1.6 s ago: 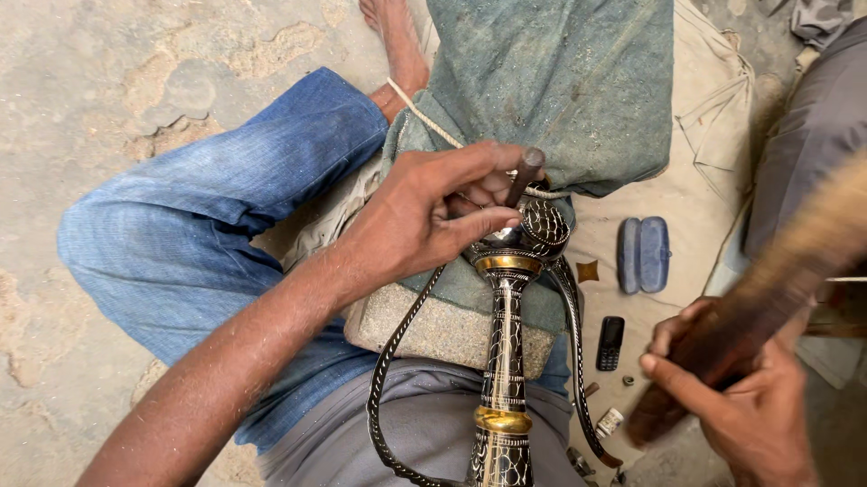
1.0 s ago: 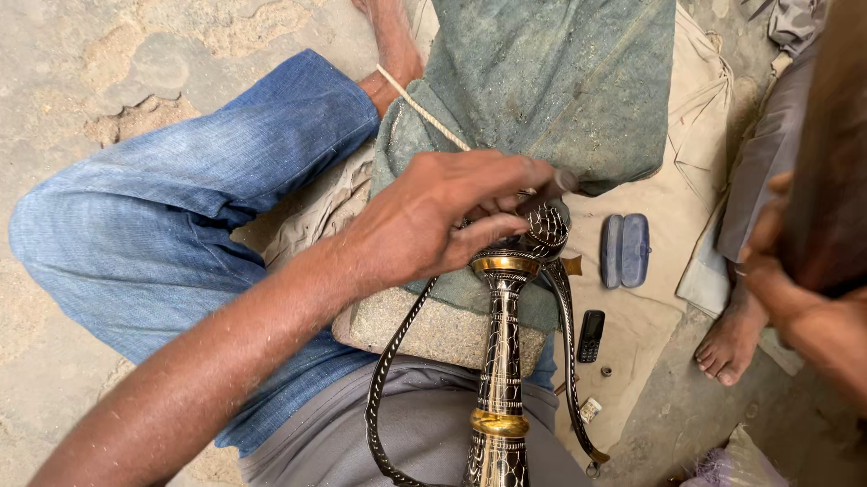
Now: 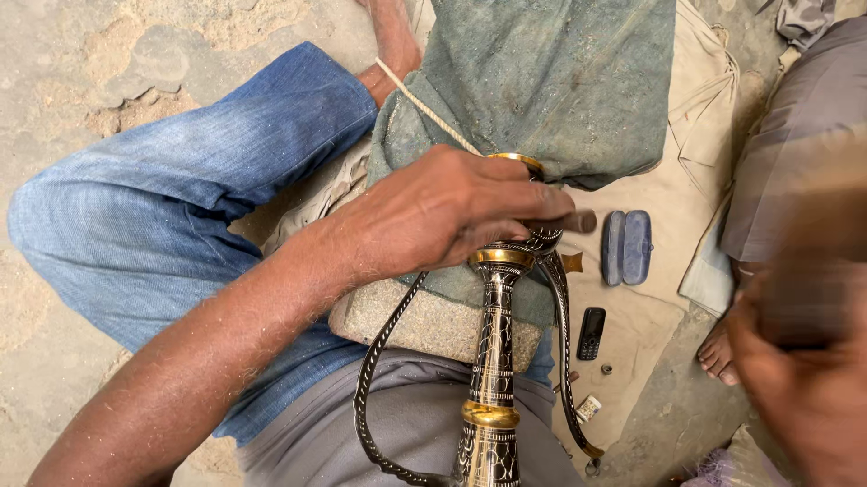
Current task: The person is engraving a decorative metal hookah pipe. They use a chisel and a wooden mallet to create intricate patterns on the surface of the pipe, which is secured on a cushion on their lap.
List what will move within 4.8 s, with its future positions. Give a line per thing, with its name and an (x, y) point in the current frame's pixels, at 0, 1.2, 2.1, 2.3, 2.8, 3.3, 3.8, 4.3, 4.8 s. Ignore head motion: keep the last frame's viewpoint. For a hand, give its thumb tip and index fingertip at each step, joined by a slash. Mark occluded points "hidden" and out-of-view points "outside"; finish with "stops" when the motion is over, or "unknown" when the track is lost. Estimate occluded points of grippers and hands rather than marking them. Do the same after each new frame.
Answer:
metal chisel: (562, 221) (525, 187) (562, 294) (548, 307) (557, 189) (570, 227) (548, 222) (513, 184) (481, 177)
wooden mallet stick: (806, 250) (723, 126) (745, 380) (735, 419) (797, 288) (703, 320) (809, 338) (814, 138) (701, 95)
left hand: (519, 237)/(561, 203) (512, 229)/(524, 170) (524, 274)/(580, 285) (509, 282)/(559, 282) (537, 223)/(577, 176) (534, 246)/(593, 208) (520, 241)/(568, 205) (500, 223)/(521, 165) (486, 218)/(485, 158)
right hand: (731, 301)/(757, 282) (782, 239)/(777, 196) (694, 303)/(705, 308) (695, 313)/(720, 316) (699, 345)/(741, 299) (652, 358)/(713, 323) (684, 329)/(719, 314) (698, 258)/(725, 180) (679, 212)/(700, 134)

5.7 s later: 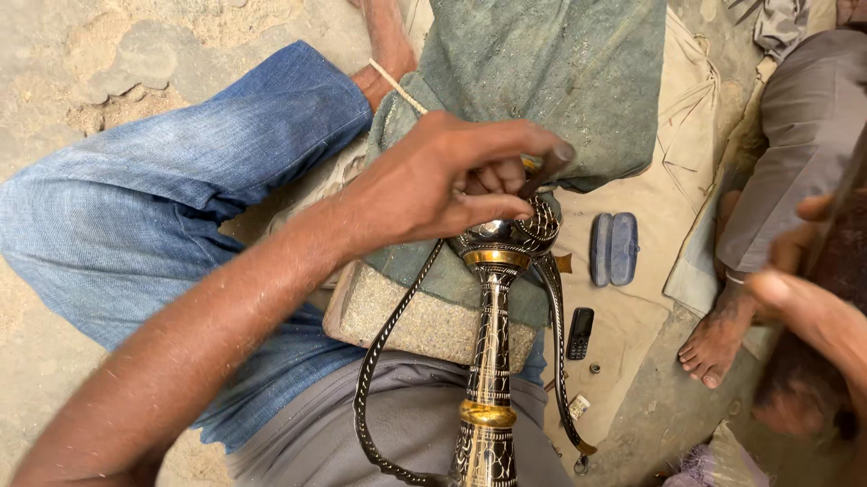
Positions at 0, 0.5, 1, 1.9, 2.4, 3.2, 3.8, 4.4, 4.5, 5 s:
metal chisel: (545, 172) (583, 229) (579, 218) (506, 157) (458, 153) (493, 154) (539, 155) (580, 211) (582, 220) (582, 260)
wooden mallet stick: (820, 318) (706, 303) (783, 292) (663, 125) (829, 55) (666, 59) (695, 169) (789, 245) (726, 270) (781, 335)
left hand: (528, 212)/(557, 153) (536, 242)/(604, 214) (539, 234)/(592, 195) (507, 203)/(505, 147) (491, 186)/(465, 173) (511, 198)/(491, 172) (531, 206)/(541, 145) (543, 237)/(579, 192) (549, 249)/(599, 201) (547, 250)/(586, 240)
right hand: (703, 309)/(727, 260) (637, 354)/(688, 324) (663, 323)/(700, 304) (689, 184)/(700, 101) (705, 189)/(719, 119) (697, 155)/(709, 97) (718, 247)/(741, 208) (698, 319)/(734, 302) (699, 318)/(735, 299) (677, 304)/(693, 314)

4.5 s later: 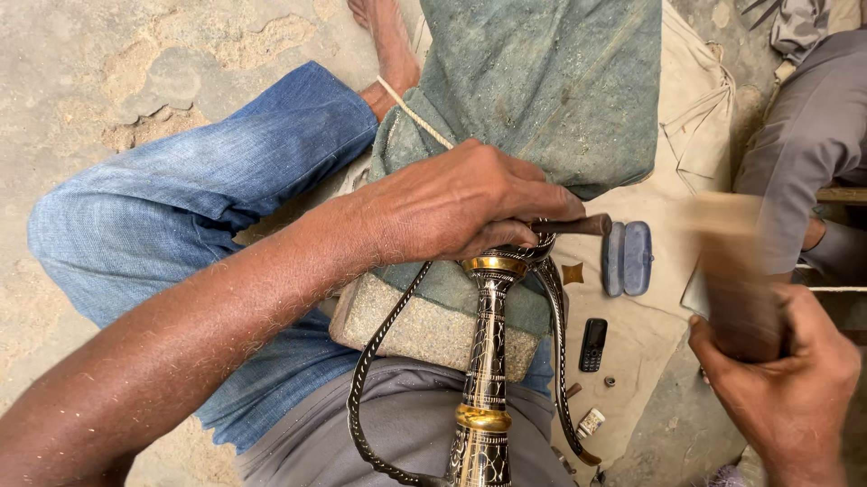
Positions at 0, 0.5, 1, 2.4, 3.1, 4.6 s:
metal chisel: (573, 226) (574, 266) (534, 197) (541, 201) (576, 255) (468, 157)
wooden mallet stick: (734, 277) (793, 344) (771, 336) (826, 154) (800, 313) (787, 283)
left hand: (541, 255)/(589, 207) (539, 256)/(579, 246) (527, 228)/(553, 192) (533, 237)/(547, 191) (530, 271)/(571, 243) (486, 188)/(477, 153)
right hand: (708, 327)/(745, 307) (683, 312)/(699, 322) (677, 315)/(709, 311) (733, 293)/(752, 277) (707, 320)/(727, 313) (739, 279)/(784, 240)

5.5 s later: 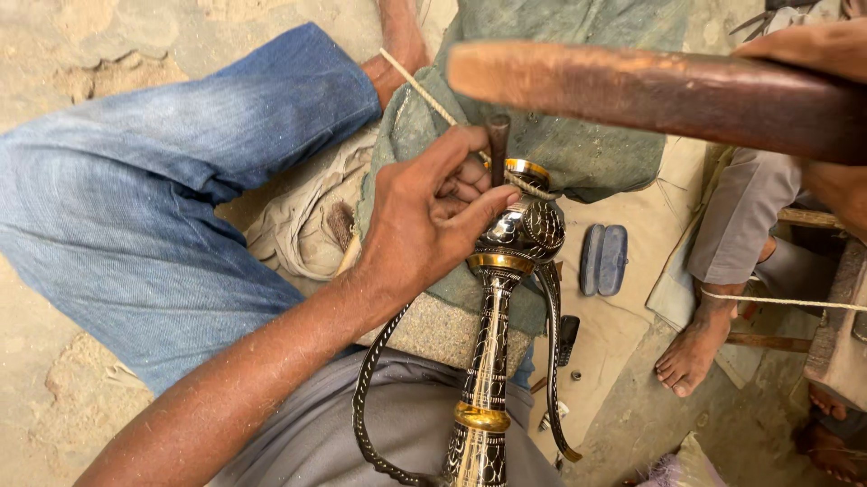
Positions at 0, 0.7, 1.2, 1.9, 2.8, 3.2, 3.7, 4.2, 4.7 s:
metal chisel: (497, 152) (575, 196) (569, 205) (517, 153) (473, 166) (470, 171) (473, 185) (512, 134) (594, 204)
wooden mallet stick: (664, 92) (732, 260) (753, 247) hidden (654, 74) (816, 16) (834, 70) (809, 326) (770, 364)
left hand: (513, 193)/(501, 141) (540, 224)/(592, 178) (538, 229)/(578, 189) (512, 199)/(519, 136) (496, 202)/(468, 186) (497, 212)/(474, 194) (494, 221)/(461, 209) (511, 182)/(525, 146) (547, 228)/(603, 194)
right hand: (743, 171)/(725, 110) (727, 334)/(767, 266) (734, 338)/(763, 279) (745, 212)/(745, 168) (755, 142)/(751, 108) (767, 156)/(763, 128) (775, 176)/(769, 157) (779, 252)/(771, 246) (730, 339)/(752, 335)

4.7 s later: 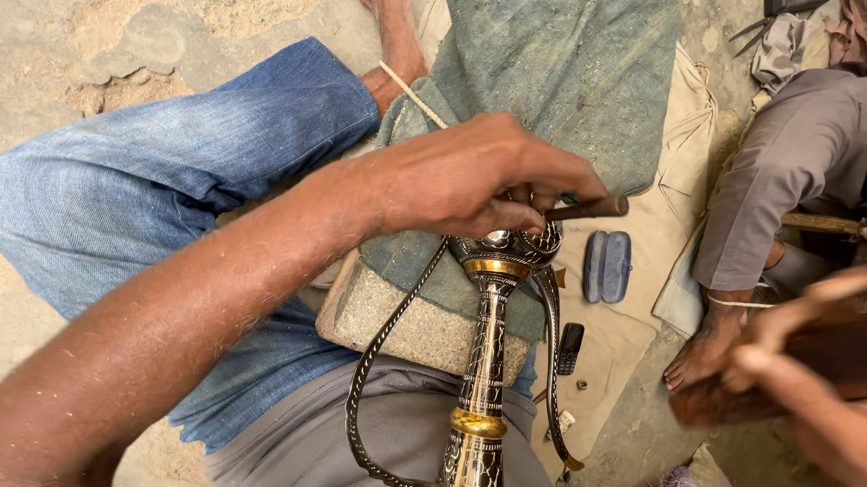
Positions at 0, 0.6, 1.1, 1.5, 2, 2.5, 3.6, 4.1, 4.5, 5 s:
metal chisel: (588, 208) (587, 235) (552, 161) (547, 159) (531, 156) (502, 159) (525, 172) (554, 189) (584, 228) (587, 289)
wooden mallet stick: (779, 372) (776, 334) (752, 377) (769, 193) (742, 136) (785, 86) (715, 141) (685, 198) (763, 221) (759, 379)
left hand: (542, 234)/(597, 198) (550, 248)/(617, 226) (537, 200)/(578, 145) (519, 191)/(569, 133) (507, 197)/(538, 143) (492, 205)/(502, 145) (531, 218)/(536, 158) (540, 233)/(549, 185) (550, 256)/(590, 209) (534, 271)/(598, 270)
right hand: (736, 346)/(759, 341) (666, 362)/(706, 347) (700, 357)/(730, 348) (744, 309)/(755, 290) (761, 253)/(761, 234) (742, 214)/(751, 177) (729, 250)/(744, 223) (716, 267)/(732, 245) (706, 325)/(728, 310) (678, 345)/(721, 340)

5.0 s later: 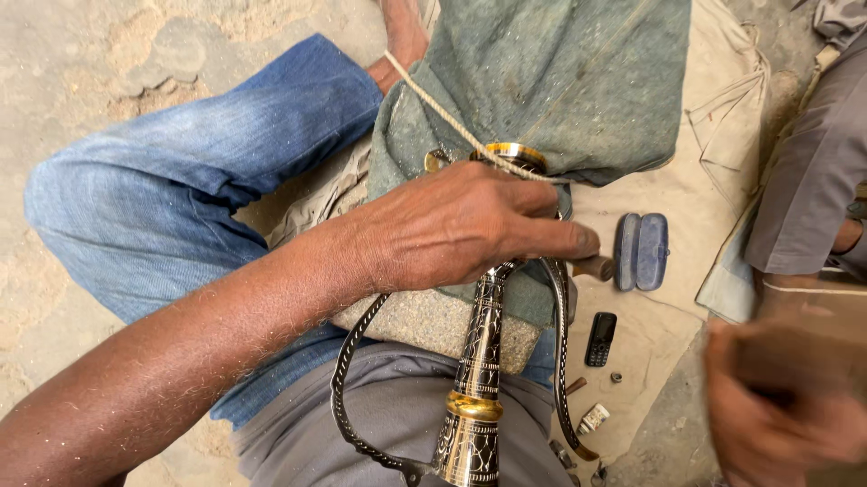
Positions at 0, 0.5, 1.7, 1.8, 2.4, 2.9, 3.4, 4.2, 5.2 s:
metal chisel: (587, 265) (604, 196) (605, 224) (608, 218) (589, 197) (536, 137) (394, 328) (443, 251) (570, 223)
wooden mallet stick: (806, 365) (786, 317) (729, 313) (841, 381) outside (797, 355) (603, 321) (561, 322) (587, 269)
left hand: (531, 249)/(597, 243) (540, 213)/(611, 187) (558, 210)/(615, 218) (561, 224)/(618, 216) (546, 213)/(604, 190) (517, 185)/(547, 124) (410, 361)/(412, 335) (458, 287)/(467, 260) (543, 251)/(571, 218)
right hand: (708, 329)/(760, 322) (681, 344)/(725, 308) (697, 359)/(735, 350) (714, 351)/(756, 342) (780, 375)/(814, 322) (731, 319)/(769, 319) (547, 365)/(563, 340) (517, 350)/(541, 306) (569, 333)/(587, 323)

